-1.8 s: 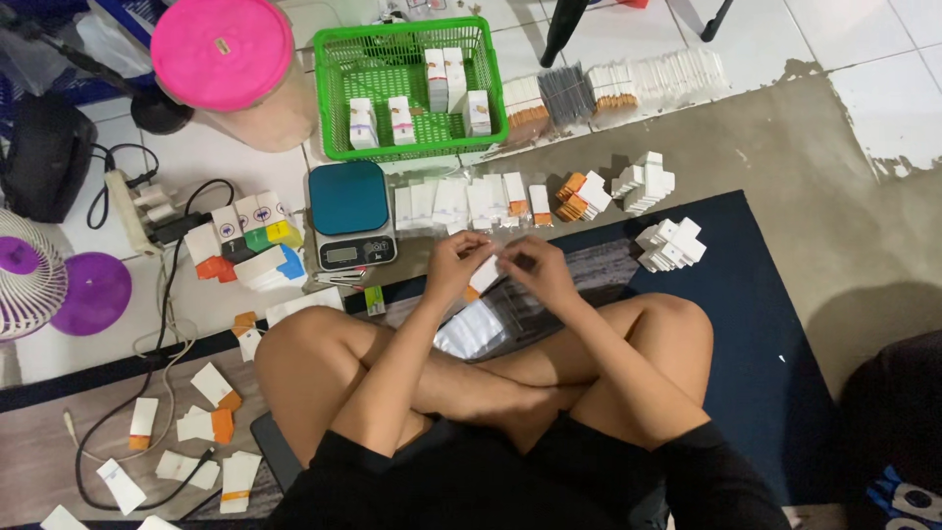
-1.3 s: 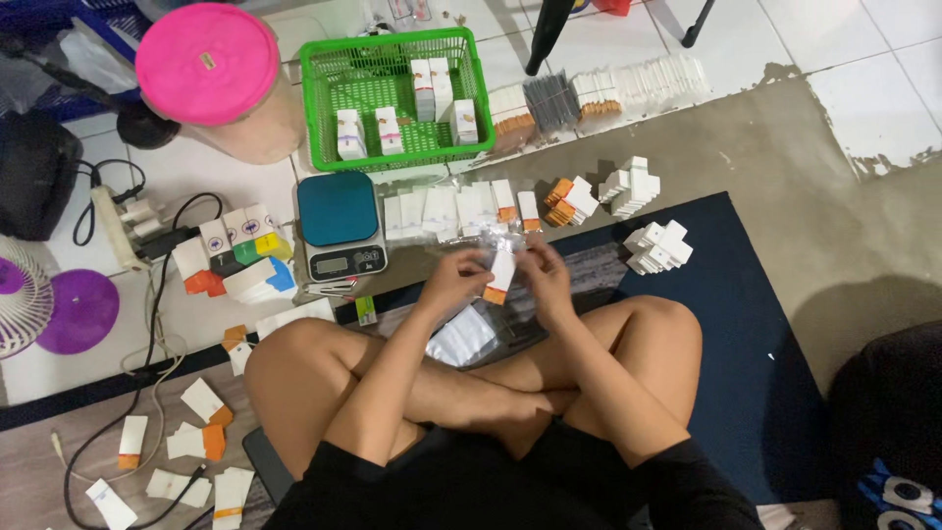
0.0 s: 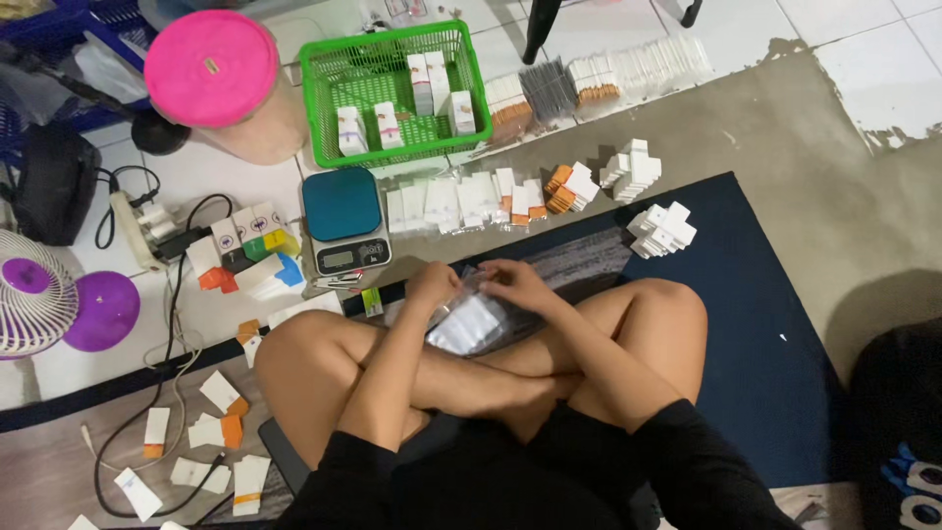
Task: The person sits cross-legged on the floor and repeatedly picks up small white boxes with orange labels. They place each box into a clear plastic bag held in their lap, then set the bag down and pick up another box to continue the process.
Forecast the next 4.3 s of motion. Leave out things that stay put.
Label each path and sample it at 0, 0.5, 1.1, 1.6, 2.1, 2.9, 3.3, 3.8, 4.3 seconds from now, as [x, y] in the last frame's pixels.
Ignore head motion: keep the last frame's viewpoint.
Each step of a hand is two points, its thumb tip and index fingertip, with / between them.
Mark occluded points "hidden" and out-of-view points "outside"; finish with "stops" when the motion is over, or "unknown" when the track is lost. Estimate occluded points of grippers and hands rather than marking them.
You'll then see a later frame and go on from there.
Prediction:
white box with orange label: [578, 184] [578, 184] [578, 184] [565, 183] [527, 270] [523, 233] [518, 252] [500, 247] [470, 290]
small clear plastic bag: [468, 290] [479, 285] [483, 261] [482, 258] [474, 251] [483, 254] [487, 273] [487, 283] [471, 292]
left hand: [457, 285]/[452, 286] [479, 274]/[478, 273] [473, 255]/[475, 257] [470, 251]/[474, 256] [468, 253]/[470, 257] [474, 253]/[476, 254] [481, 257]/[483, 253] stops
right hand: [485, 284]/[485, 269] [490, 267]/[491, 276] [574, 192]/[575, 186] [568, 199]/[575, 188] [540, 276]/[540, 267] [540, 233]/[542, 226] [535, 245]/[537, 239] [518, 236]/[516, 224] [498, 273]/[497, 270]

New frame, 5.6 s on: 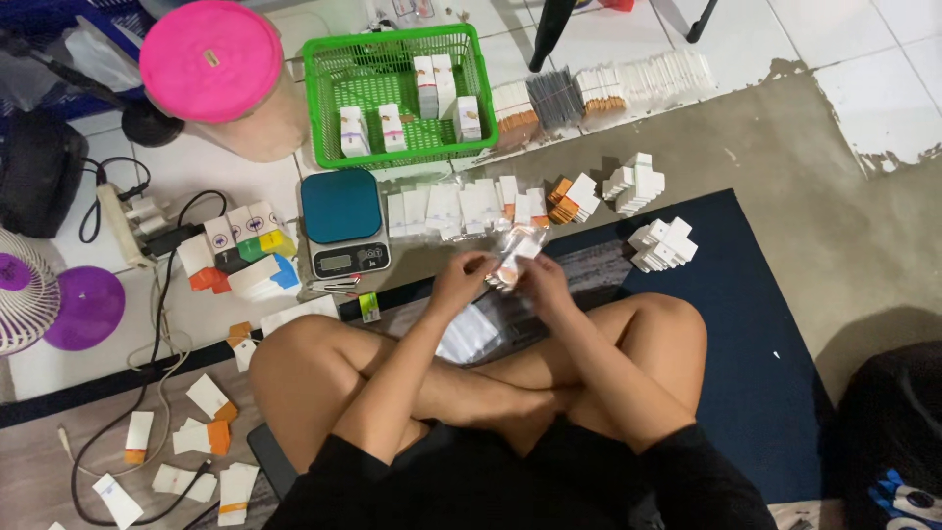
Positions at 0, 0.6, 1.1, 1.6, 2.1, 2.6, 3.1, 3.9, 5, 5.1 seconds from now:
white box with orange label: [515, 261] [503, 220] stops
white box with orange label: hidden hidden [574, 192] [574, 192] [574, 192] [568, 192] [544, 229] [505, 238] [478, 262] [486, 255]
small clear plastic bag: [517, 255] [503, 220] stops
small clear plastic bag: hidden hidden [475, 295] [489, 276] [487, 261] [487, 259] [499, 256] [490, 271] [478, 260] [488, 248]
left hand: [493, 264]/[488, 263] [452, 307]/[453, 312] [465, 280]/[466, 282] [484, 264]/[483, 261] [482, 252]/[483, 256] [481, 248]/[481, 252] [490, 253]/[488, 251] [491, 252]/[485, 247] [469, 244]/[461, 233] [475, 247]/[469, 241]
right hand: [518, 255]/[518, 258] [529, 254]/[532, 251] [486, 281]/[484, 281] [502, 255]/[501, 258] [579, 195]/[569, 182] [578, 201]/[576, 189] [540, 230]/[543, 218] [520, 231]/[516, 217] [479, 267]/[480, 265] [488, 259]/[488, 257]

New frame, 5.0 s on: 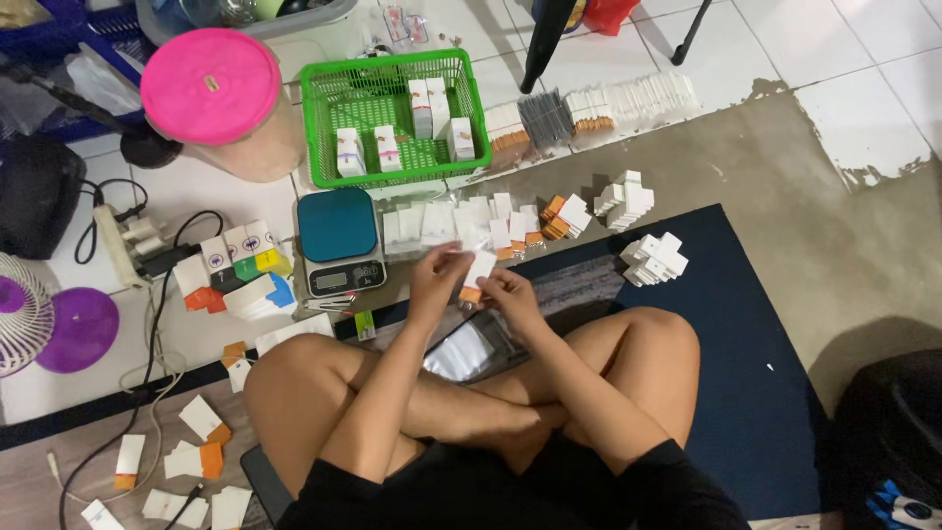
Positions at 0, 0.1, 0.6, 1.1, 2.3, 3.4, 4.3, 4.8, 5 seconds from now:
white box with orange label: [477, 275] [485, 268] [519, 251] [520, 236] [520, 227] stops
white box with orange label: hidden hidden hidden [568, 216] [568, 216] [564, 207] [512, 250] [512, 265] [509, 273]
small clear plastic bag: [477, 274] [486, 263] [519, 248] [520, 238] [520, 227] stops
small clear plastic bag: hidden hidden hidden hidden [487, 279] [484, 268] [483, 286] [482, 295] [483, 298]
left hand: [469, 259]/[460, 248] [474, 261]/[468, 255] [480, 295]/[464, 303] [452, 321]/[452, 328] [476, 272]/[472, 267] [471, 261]/[471, 258] [482, 264]/[480, 263] [485, 267]/[482, 264] [488, 273]/[489, 267]
right hand: [478, 281]/[479, 278] [487, 273]/[487, 271] [515, 251]/[520, 258] [530, 260]/[531, 258] [497, 266]/[497, 262] [557, 218]/[559, 211] [510, 256]/[512, 248] [512, 269]/[515, 260] [515, 277]/[514, 264]

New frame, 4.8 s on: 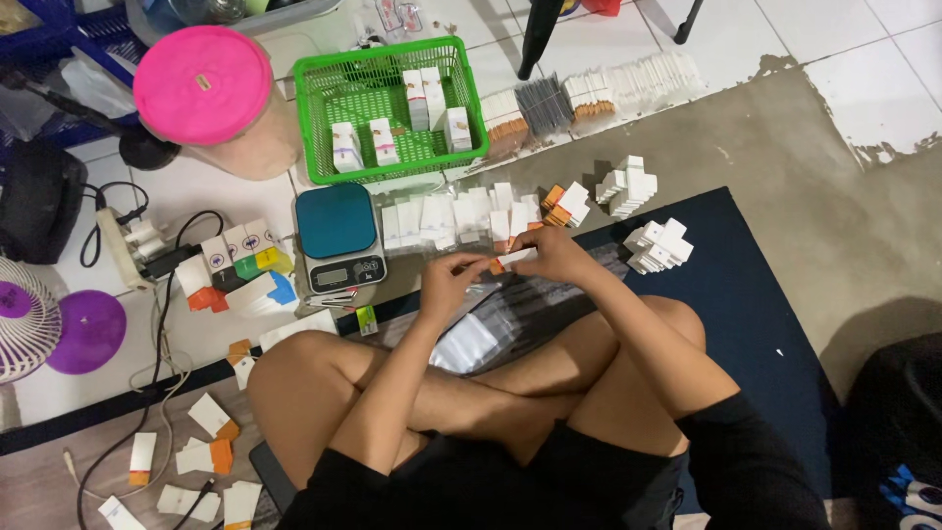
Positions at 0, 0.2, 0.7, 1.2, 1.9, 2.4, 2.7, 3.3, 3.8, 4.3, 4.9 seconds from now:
white box with orange label: [512, 261] [510, 268] [493, 261] [472, 294] [489, 278] [510, 226] [519, 227] stops
small clear plastic bag: [483, 291] [484, 295] [482, 289] [472, 292] [489, 273] [510, 226] [519, 227] stops
small clear plastic bag: hidden hidden hidden hidden hidden hidden hidden [468, 303] [479, 311] [497, 293] [492, 274]
left hand: [486, 263]/[482, 259] [489, 269]/[490, 263] [484, 265]/[482, 257] [477, 263]/[476, 257] [480, 282]/[475, 277] [460, 325]/[451, 317] [445, 312]/[442, 320] [469, 310]/[466, 299] [470, 308]/[468, 305] [485, 286]/[481, 284] [478, 280]/[477, 277]
right hand: [513, 264]/[516, 255] [517, 271]/[516, 259] [508, 245]/[511, 238] [484, 282]/[484, 267] [492, 281]/[492, 281] [519, 242]/[524, 245] [512, 268]/[511, 266] [476, 306]/[477, 306] [492, 303]/[492, 296] [528, 273]/[528, 269] [569, 212]/[561, 205]

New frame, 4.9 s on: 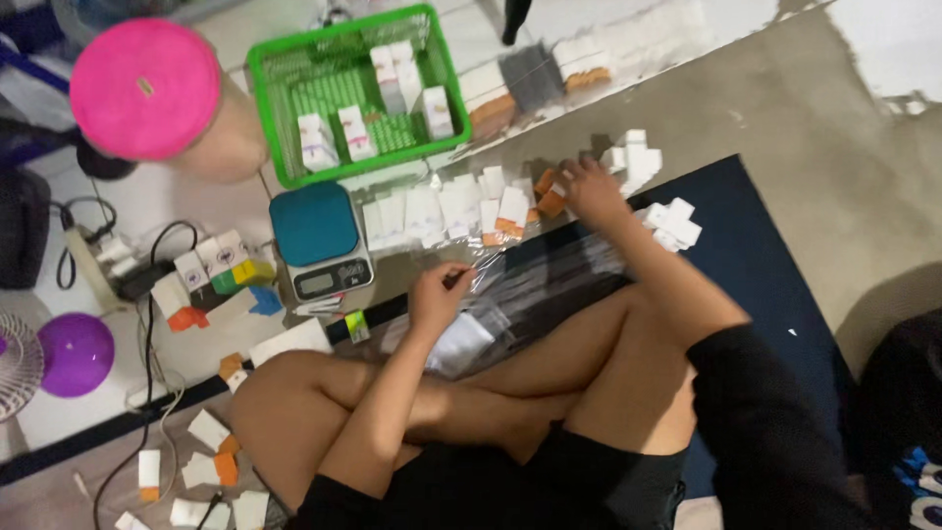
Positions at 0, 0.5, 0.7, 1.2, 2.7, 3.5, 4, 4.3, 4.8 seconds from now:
white box with orange label: [556, 197] [556, 212] [504, 268] [500, 278] [509, 275] [496, 294] [477, 275] [480, 275] [459, 305]
small clear plastic bag: [484, 269] [470, 261] [468, 263] [465, 270] [486, 295] [477, 313] [457, 306] stops
left hand: [470, 277]/[468, 273] [457, 266]/[455, 264] [452, 265]/[450, 262] [449, 271]/[445, 268] [478, 286]/[477, 280] [480, 297]/[480, 290] [464, 280]/[459, 273] [469, 283]/[464, 274] [461, 279]/[458, 273]
right hand: [566, 192]/[558, 185] [562, 216]/[567, 206] [516, 269]/[514, 258] [512, 279]/[511, 270] [534, 275]/[534, 270] [503, 292]/[504, 286] [502, 261]/[500, 251] [500, 264]/[502, 251] [481, 285]/[479, 280]

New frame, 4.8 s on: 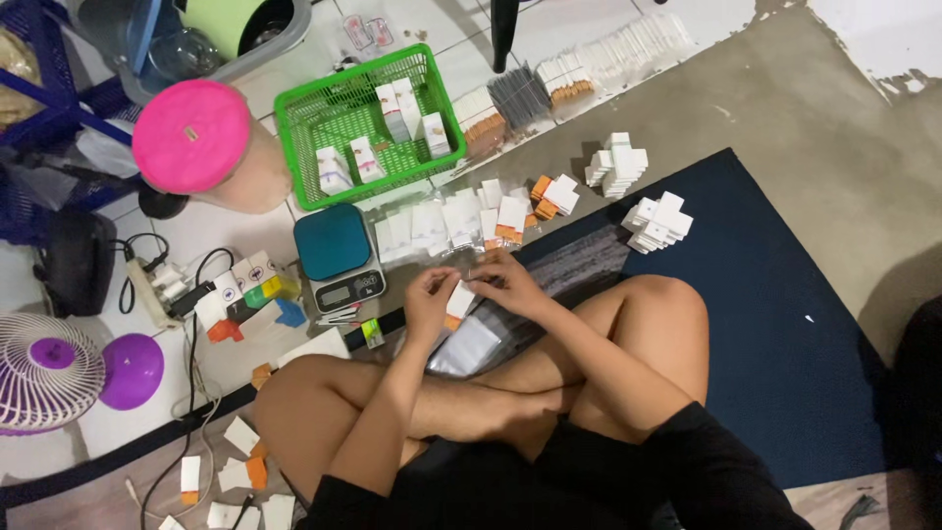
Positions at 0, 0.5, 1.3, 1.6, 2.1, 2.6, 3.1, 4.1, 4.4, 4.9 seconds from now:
white box with orange label: [458, 305] [478, 279] [489, 235] stops
white box with orange label: [558, 193] [558, 193] [558, 193] [558, 193] [554, 196] [480, 277] [475, 286] [473, 289] [481, 272] [490, 264]
small clear plastic bag: [458, 305] [478, 274] [489, 236] stops
left hand: [456, 278]/[454, 273] [471, 284]/[465, 285] [472, 289]/[462, 281] [478, 293]/[472, 283] [481, 297]/[475, 288] [476, 293]/[458, 271] [466, 295]/[466, 291] [460, 296]/[462, 295] [468, 304]/[457, 297] [455, 326]/[453, 324]
right hand: [471, 280]/[471, 276] [477, 274]/[481, 272] [495, 272]/[501, 270] [492, 272]/[491, 264] [555, 207]/[559, 186] [496, 275]/[490, 264] [493, 288]/[488, 281] [488, 291]/[484, 285] [490, 272]/[493, 266] [497, 263]/[498, 255]

